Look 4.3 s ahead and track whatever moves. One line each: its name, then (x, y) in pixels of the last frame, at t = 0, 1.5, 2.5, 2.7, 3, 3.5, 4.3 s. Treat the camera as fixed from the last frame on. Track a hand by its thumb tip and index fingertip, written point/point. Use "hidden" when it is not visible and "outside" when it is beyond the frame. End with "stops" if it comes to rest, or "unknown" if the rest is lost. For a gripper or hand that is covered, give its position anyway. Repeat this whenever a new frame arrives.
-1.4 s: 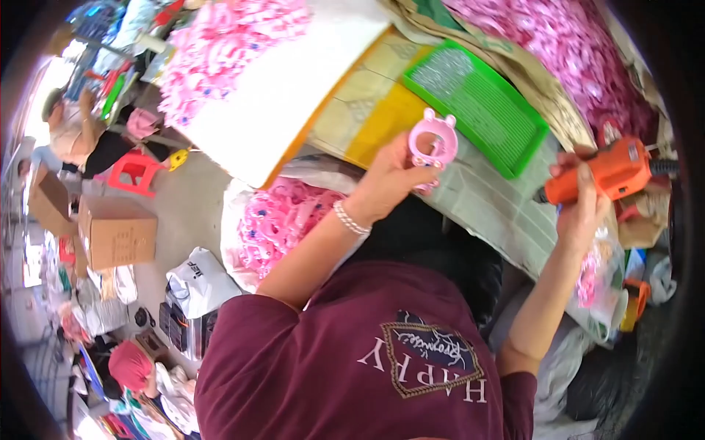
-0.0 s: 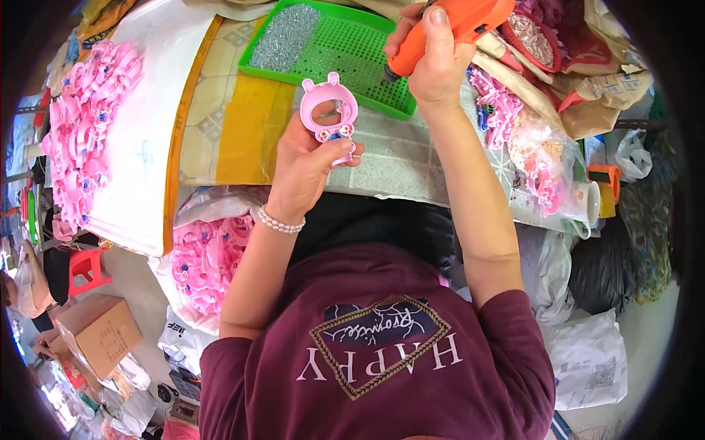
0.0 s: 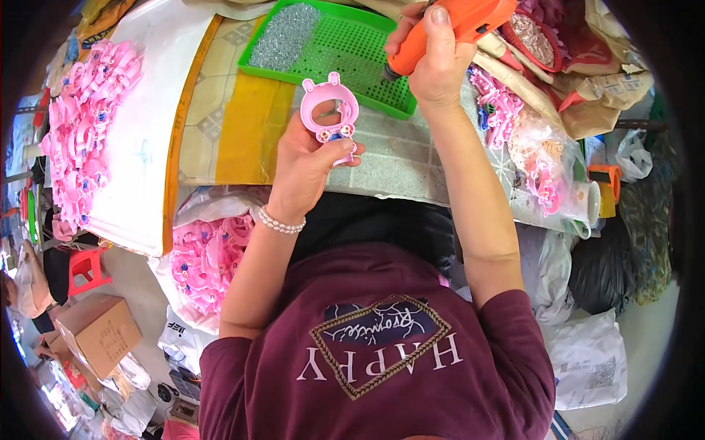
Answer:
orange electric screwdriver: (454, 20) (496, 59) (463, 103) (466, 105) (457, 104) (454, 118) (467, 61)
left hand: (348, 140)/(338, 103) (360, 143)/(346, 116) (362, 141)/(350, 116) (362, 141)/(350, 116) (363, 140)/(351, 114) (362, 140)/(347, 114) (361, 142)/(342, 109)
right hand: (436, 7)/(418, 10) (536, 53)/(475, 18) (475, 86)/(401, 48) (483, 90)/(404, 48) (466, 87)/(400, 48) (422, 115)/(385, 64) (462, 27)/(454, 17)

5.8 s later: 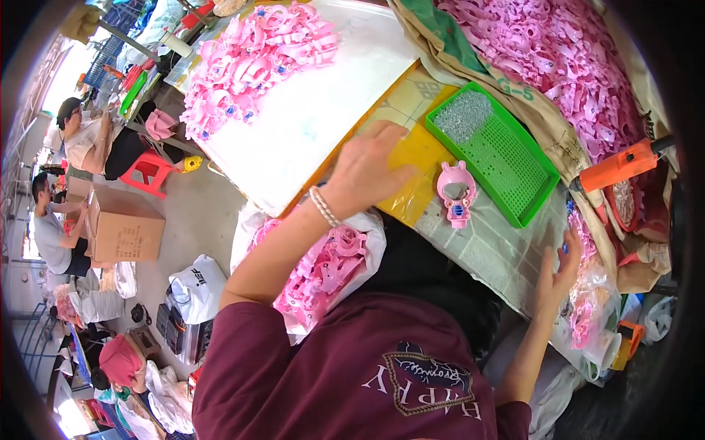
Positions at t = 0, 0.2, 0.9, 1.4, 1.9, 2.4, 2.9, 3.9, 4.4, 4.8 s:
pink plastic bunny toy shell: (456, 192) (456, 192) (456, 192) (456, 192) (456, 192) (456, 192) (451, 184) (487, 220) (510, 235) (508, 228)
small pink toy arm: hidden hidden hidden hidden hidden hidden hidden (549, 286) (544, 268) (530, 256)
left hand: (407, 167)/(401, 131) (382, 132)/(370, 104) (333, 89)/(307, 82) (323, 89)/(292, 73) (327, 88)/(305, 73) (437, 179)/(436, 155) (447, 202)/(455, 184) (477, 252)/(487, 219) (495, 256)/(515, 239) (494, 259)/(514, 234)
right hand: (550, 248)/(568, 230) (523, 273)/(537, 260) (519, 273)/(527, 265) (518, 273)/(527, 265) (520, 275)/(528, 268) (517, 271)/(527, 267) (508, 274)/(522, 269) (559, 289)/(554, 276) (548, 283)/(548, 262) (532, 273)/(537, 254)

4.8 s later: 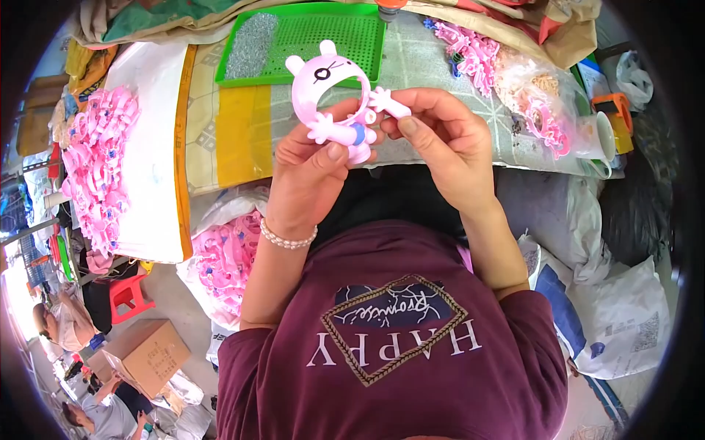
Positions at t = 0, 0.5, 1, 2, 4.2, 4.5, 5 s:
pink plastic bunny toy shell: (333, 101) (345, 109) (341, 110) (358, 126) (368, 137) (364, 140) (357, 139)
small pink toy arm: (388, 103) (389, 110) (410, 113) (397, 126) (355, 127) (347, 131) (343, 131)
left hand: (339, 143)/(350, 99) (358, 152)/(357, 108) (360, 151)/(356, 105) (370, 165)/(364, 129) (363, 159)/(352, 125) (358, 164)/(343, 128) (350, 158)/(348, 135)
right hand: (407, 119)/(395, 95) (394, 126)/(395, 102) (407, 132)/(404, 111) (392, 143)/(395, 127) (383, 153)/(365, 138) (376, 156)/(374, 138) (372, 156)/(372, 142)

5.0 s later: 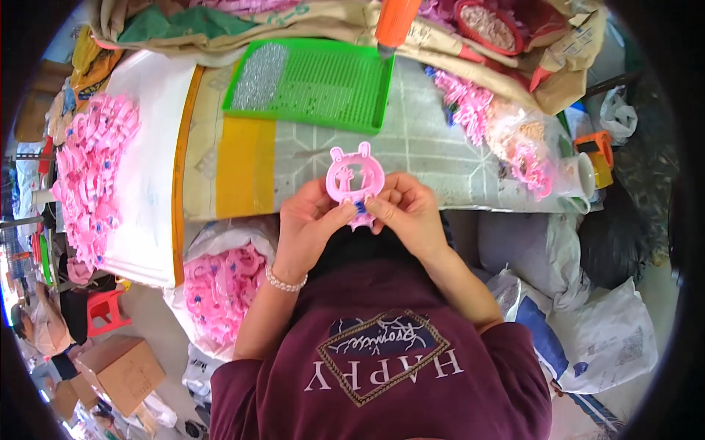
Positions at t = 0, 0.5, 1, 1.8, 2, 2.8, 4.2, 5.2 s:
orange electric screwdriver: (398, 18) (398, 18) (372, 13) (394, 26) (398, 28) (401, 35) (381, 102) (409, 110)
pink plastic bunny toy shell: (356, 186) (294, 148) (300, 144) (314, 146) (313, 146) (325, 143) (340, 143) (340, 138)
small pink toy arm: (344, 178) (286, 147) (286, 141) (294, 142) (293, 142) (298, 141) (309, 145) (311, 143)
left hand: (350, 205)/(348, 182) (292, 163)/(295, 149) (293, 156)/(297, 147) (300, 158)/(304, 144) (300, 158)/(304, 144) (310, 159)/(308, 142) (325, 167)/(314, 141) (327, 164)/(317, 142)
right hand: (370, 204)/(370, 189) (421, 20)/(459, 1) (353, 17)/outside (358, 22)/(354, 22) (370, 24)/(355, 34) (379, 27)/(360, 37) (479, 112)/(313, 72) (489, 129)/(349, 70)

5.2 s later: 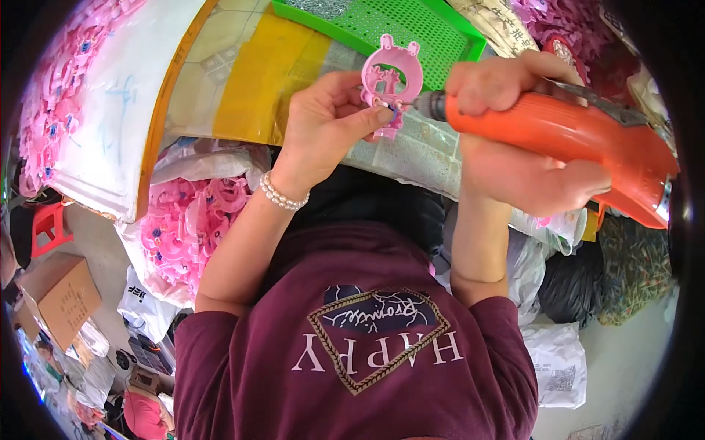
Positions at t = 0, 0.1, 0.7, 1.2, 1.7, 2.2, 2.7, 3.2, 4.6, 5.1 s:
orange electric screwdriver: (556, 134) (560, 127) (543, 109) (560, 102) (541, 73) (541, 76) (539, 76) (561, 43) (533, 33) (541, 36)
pink plastic bunny toy shell: (390, 86) (384, 82) (215, 142) (227, 198) (227, 198) (227, 198) (227, 198) hidden hidden hidden
pink plastic bunny toy shell: hidden hidden hidden hidden hidden hidden (45, 164) (179, 83) (393, 97) (396, 99)
left hand: (387, 112)/(380, 82) (385, 109)/(373, 77) (206, 216)/(167, 169) (181, 258)/(161, 240) (64, 120)/(57, 146) (74, 118)/(74, 127) (48, 151)/(57, 151) (154, 125)/(175, 76) (404, 130)/(388, 89) (411, 134)/(401, 99)
right hand: (615, 209)/(532, 58) (621, 196)/(542, 57) (563, 93)/(542, 64) (549, 88)/(532, 59) (520, 62)/(508, 36) (517, 64)/(506, 38) (520, 64)/(509, 40) (525, 31)/(519, 14) (541, 22)/(496, 4) (569, 39)/(512, 0)

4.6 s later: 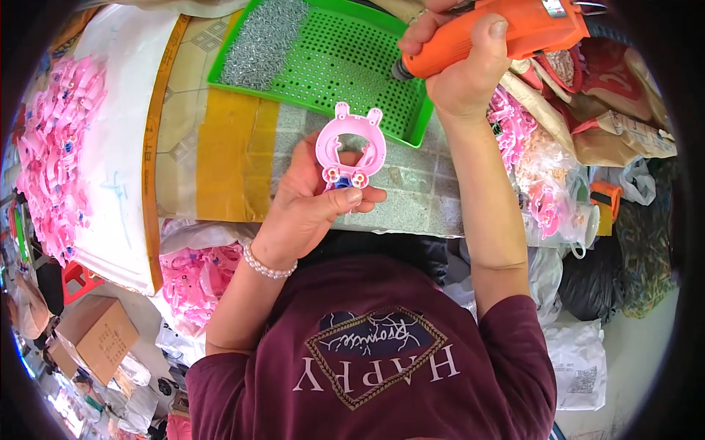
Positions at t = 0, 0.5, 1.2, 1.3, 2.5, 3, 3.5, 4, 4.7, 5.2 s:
orange electric screwdriver: (496, 33) (506, 36) (518, 197) (523, 191) (533, 60) (490, 34) (505, 41) (524, 179) (557, 180) (474, 93)
pink plastic bunny toy shell: (350, 152) (357, 150) (358, 147) (361, 146) (367, 151) (376, 160) (377, 160) (371, 157) (309, 140) (285, 131)
left hand: (363, 191)/(348, 138) (375, 187)/(365, 145) (376, 182)/(372, 155) (376, 181)/(372, 157) (378, 183)/(369, 152) (386, 187)/(378, 163) (389, 191)/(380, 160) (389, 179)/(381, 164) (322, 159)/(315, 130) (296, 141)/(298, 123)
right hand: (501, 17)/(444, 4) (543, 29)/outside (580, 302)/(471, 138) (581, 270)/(478, 121) (569, 78)/(499, 19) (489, 16)/(444, 4) (549, 67)/(479, 15) (621, 272)/(517, 93) (625, 271)/(553, 107) (482, 104)/(392, 49)

